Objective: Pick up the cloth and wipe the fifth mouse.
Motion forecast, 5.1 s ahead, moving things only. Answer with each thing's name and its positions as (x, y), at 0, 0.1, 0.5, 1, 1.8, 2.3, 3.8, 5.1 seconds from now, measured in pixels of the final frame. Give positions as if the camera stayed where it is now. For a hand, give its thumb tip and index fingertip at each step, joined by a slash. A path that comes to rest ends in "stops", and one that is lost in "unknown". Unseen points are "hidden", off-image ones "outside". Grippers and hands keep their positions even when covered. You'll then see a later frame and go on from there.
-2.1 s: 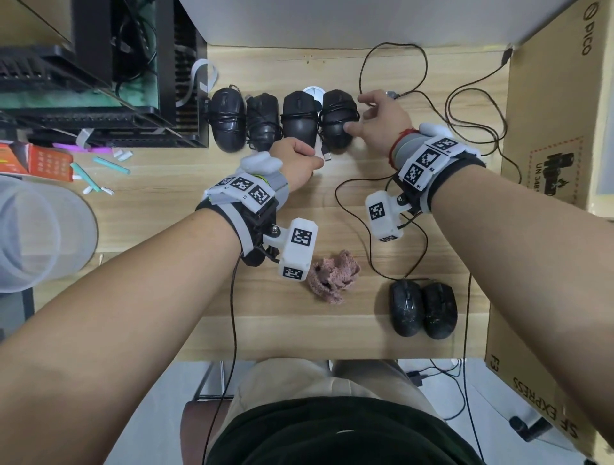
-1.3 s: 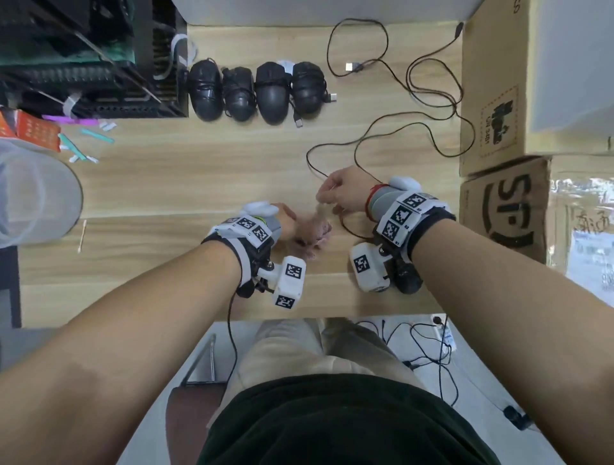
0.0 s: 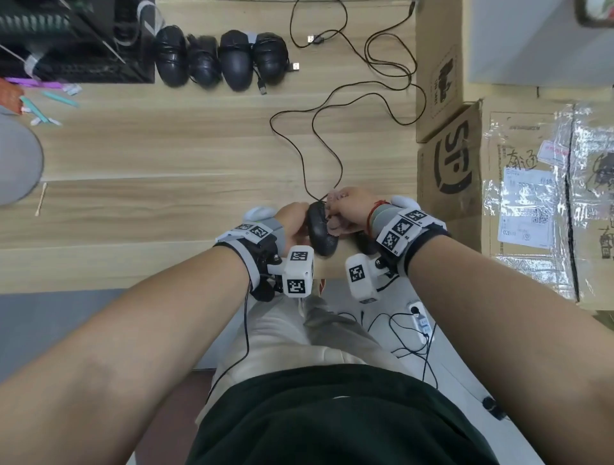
pink cloth: (335, 223) (331, 227) (319, 226) (267, 141) outside (5, 26) outside outside
black wired mouse: (321, 229) (316, 230) (301, 231) (241, 147) (72, 53) (29, 6) (40, 51) (66, 53)
left hand: (310, 209)/(319, 222) (304, 215)/(312, 223) (300, 205)/(303, 222) (217, 101)/(258, 118) outside outside outside outside
right hand: (328, 210)/(327, 210) (324, 214)/(322, 215) (306, 216)/(308, 216) (243, 102)/(248, 128) (51, 21)/outside (25, 58)/(7, 11) (30, 20)/outside outside

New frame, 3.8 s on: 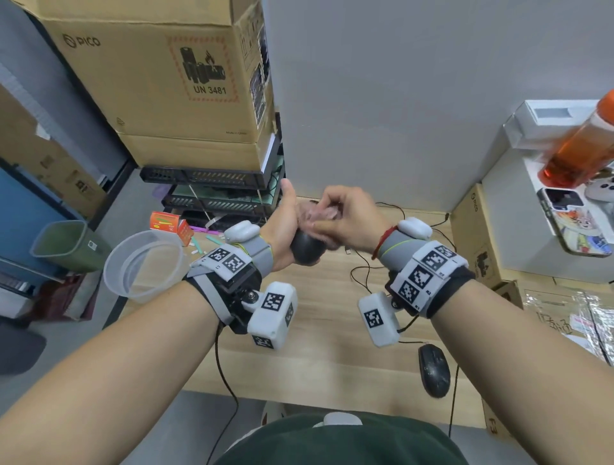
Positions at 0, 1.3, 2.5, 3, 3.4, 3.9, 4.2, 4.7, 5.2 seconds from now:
pink cloth: (321, 215) (321, 209) (327, 207) (335, 198) (335, 192) (325, 219) (325, 213) (324, 218) (334, 205)
black wired mouse: (307, 240) (316, 241) (317, 238) (312, 235) (313, 234) (302, 223) (302, 214) (310, 214) (307, 212)
left hand: (286, 178)/(336, 218) (322, 203)/(331, 211) (316, 193)/(328, 208) (318, 190)/(340, 207) (318, 193)/(338, 214) (307, 171)/(332, 206) (300, 166)/(322, 192) (306, 163)/(324, 199) (295, 164)/(314, 194)
right hand: (307, 228)/(322, 219) (305, 220)/(325, 207) (315, 212)/(337, 204) (321, 199)/(343, 195) (323, 190)/(347, 190) (312, 219)/(334, 211) (309, 215)/(334, 204) (310, 232)/(331, 214) (317, 206)/(341, 194)

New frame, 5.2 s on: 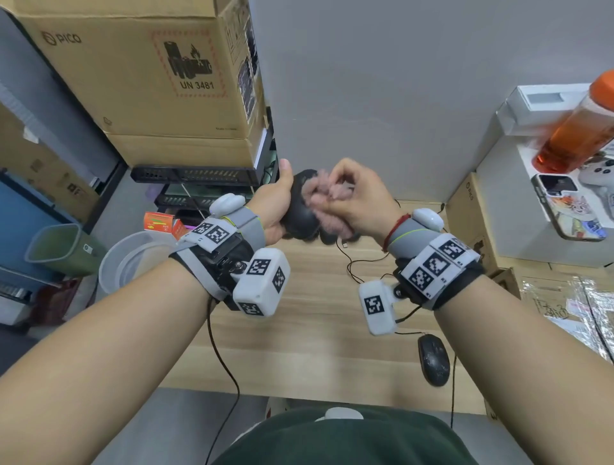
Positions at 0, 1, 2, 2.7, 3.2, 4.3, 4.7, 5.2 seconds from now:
pink cloth: (328, 198) (330, 193) (335, 191) (311, 221) (316, 227) (336, 210) (375, 215) (390, 218)
black wired mouse: (301, 207) (299, 205) (315, 219) (311, 189) (311, 194) (284, 231) (259, 225) (258, 227)
left hand: (287, 158)/(307, 189) (283, 171)/(299, 186) (313, 179)/(335, 206) (300, 172)/(332, 190) (311, 170)/(333, 190) (326, 203)/(313, 214) (296, 198)/(292, 211) (291, 192)/(284, 208)
right hand: (310, 200)/(334, 188) (307, 195)/(337, 183) (330, 194)/(340, 190) (304, 231)/(314, 222) (318, 237)/(323, 226) (337, 209)/(344, 207) (375, 216)/(376, 216) (393, 216)/(393, 215)

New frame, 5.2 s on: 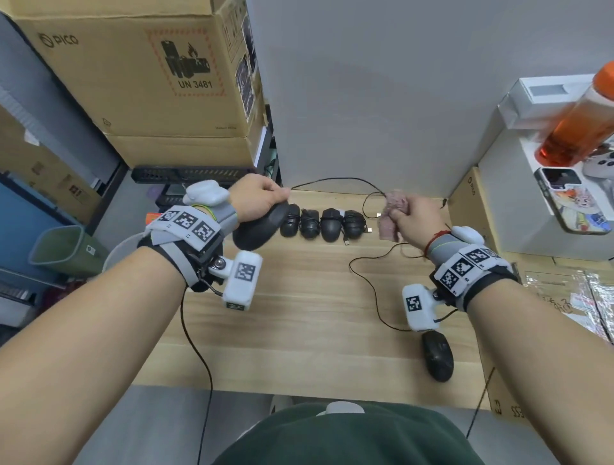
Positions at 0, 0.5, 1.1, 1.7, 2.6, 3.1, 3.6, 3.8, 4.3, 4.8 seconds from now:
pink cloth: (391, 215) (332, 225) (354, 228) (404, 250) (333, 218) (355, 235) (399, 248) (406, 231) (336, 204) (334, 219)
black wired mouse: (259, 226) (291, 243) (282, 231) (247, 197) (295, 238) (278, 215) (254, 189) (254, 200) (297, 238) (294, 232)
left hand: (291, 191)/(285, 206) (317, 197)/(296, 217) (296, 184)/(290, 209) (255, 150)/(255, 169) (317, 190)/(297, 209) (291, 170)/(287, 195) (252, 150)/(270, 159) (262, 154)/(269, 176) (317, 193)/(300, 216) (321, 185)/(302, 213)
right hand: (394, 212)/(394, 212) (331, 223)/(336, 223) (354, 226)/(362, 227) (404, 244)/(407, 250) (329, 219)/(331, 218) (356, 236)/(362, 236) (403, 251)/(404, 252) (406, 230)/(408, 231) (332, 201)/(340, 204) (330, 218)/(338, 219)

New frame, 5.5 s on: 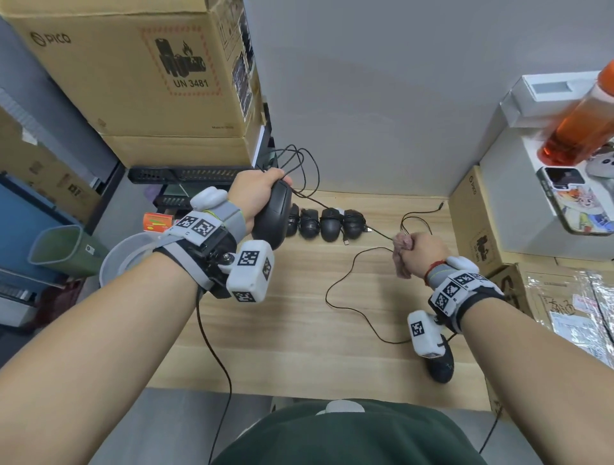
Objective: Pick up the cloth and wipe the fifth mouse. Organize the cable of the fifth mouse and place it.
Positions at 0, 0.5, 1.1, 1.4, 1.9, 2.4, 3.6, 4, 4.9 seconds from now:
pink cloth: (402, 252) (350, 202) (340, 230) (352, 240) (348, 257) (348, 339) stops
black wired mouse: (272, 215) (297, 242) (295, 237) (294, 237) (288, 245) (283, 288) (280, 242) (300, 213) (303, 204)
left hand: (284, 173)/(292, 184) (323, 203)/(314, 223) (314, 194)/(319, 208) (311, 194)/(318, 206) (298, 202)/(306, 214) (303, 249)/(308, 261) (278, 157)/(298, 204) (301, 176)/(314, 210) (303, 196)/(317, 206)
right hand: (408, 257)/(404, 258) (344, 199)/(348, 201) (341, 234)/(339, 224) (352, 239)/(346, 239) (336, 248)/(332, 250) (337, 288)/(346, 265) (298, 227)/(305, 242) (307, 214)/(315, 226) (321, 237)/(324, 262)

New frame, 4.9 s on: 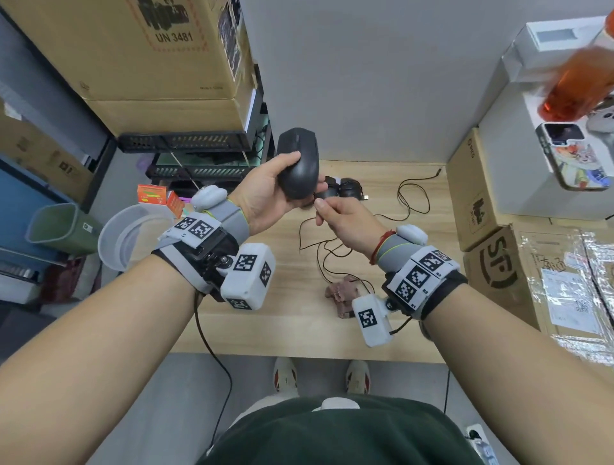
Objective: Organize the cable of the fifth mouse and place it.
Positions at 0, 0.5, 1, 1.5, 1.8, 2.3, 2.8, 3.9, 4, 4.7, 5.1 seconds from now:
black wired mouse: (297, 164) (289, 171) (288, 183) (319, 207) (322, 170) (295, 179) (322, 193) (320, 190) (324, 192) (296, 183) (325, 198)
left hand: (297, 155)/(312, 166) (291, 163)/(293, 169) (305, 186)/(293, 180) (322, 218)/(326, 207) (326, 185)/(327, 167) (308, 188)/(292, 174) (324, 203)/(322, 185) (326, 199)/(323, 180) (330, 200)/(328, 183) (305, 189)/(294, 172) (326, 211)/(324, 189)
right hand: (317, 199)/(320, 223) (321, 183)/(330, 203) (326, 174)/(337, 184) (320, 168)/(329, 174) (333, 186)/(335, 194) (304, 185)/(306, 197) (323, 152)/(327, 162) (317, 154)/(336, 153) (318, 153)/(335, 156) (309, 154)/(317, 177) (318, 152)/(330, 166)

